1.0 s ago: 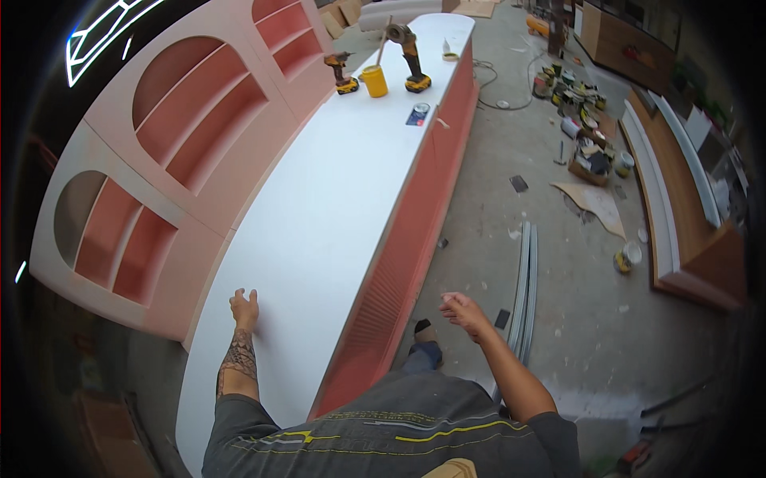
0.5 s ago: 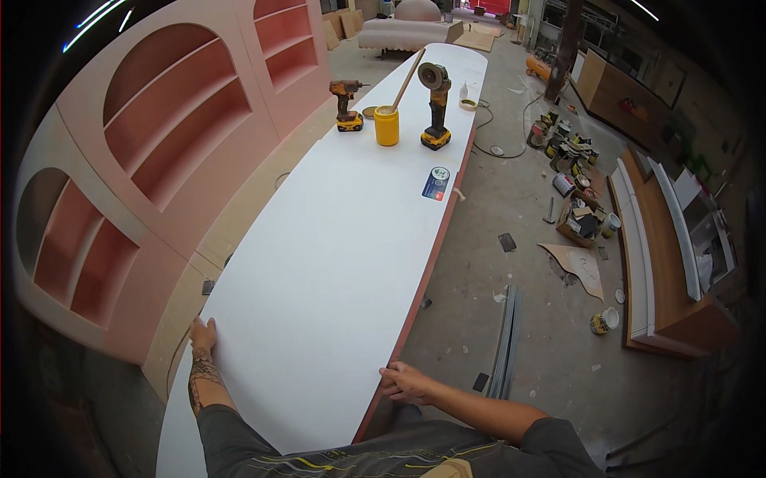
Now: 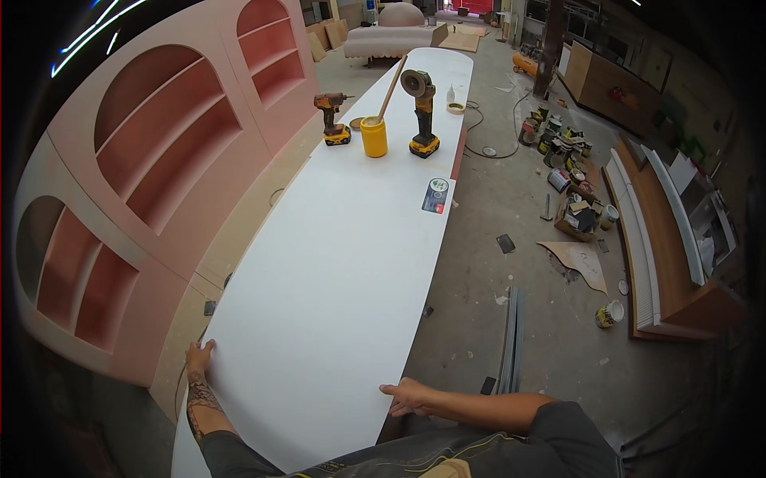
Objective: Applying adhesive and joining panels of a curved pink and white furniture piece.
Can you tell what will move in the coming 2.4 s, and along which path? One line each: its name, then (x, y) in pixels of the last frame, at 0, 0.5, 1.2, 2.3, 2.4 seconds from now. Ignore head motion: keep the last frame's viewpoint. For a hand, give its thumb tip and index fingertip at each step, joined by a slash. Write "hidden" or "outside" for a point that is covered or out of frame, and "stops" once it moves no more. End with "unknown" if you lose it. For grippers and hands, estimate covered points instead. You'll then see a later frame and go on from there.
large white curved countertop panel with pink underside: (323, 299) (323, 319) (440, 331) (434, 347) (436, 343)
left hand: (212, 343)/(198, 344) (194, 359)/(179, 358) outside (372, 456)/(365, 456) (374, 453)/(367, 452)
right hand: (379, 385)/(388, 394) (403, 397)/(405, 413) (464, 368)/(449, 378) (537, 385)/(536, 390) (543, 388)/(543, 393)

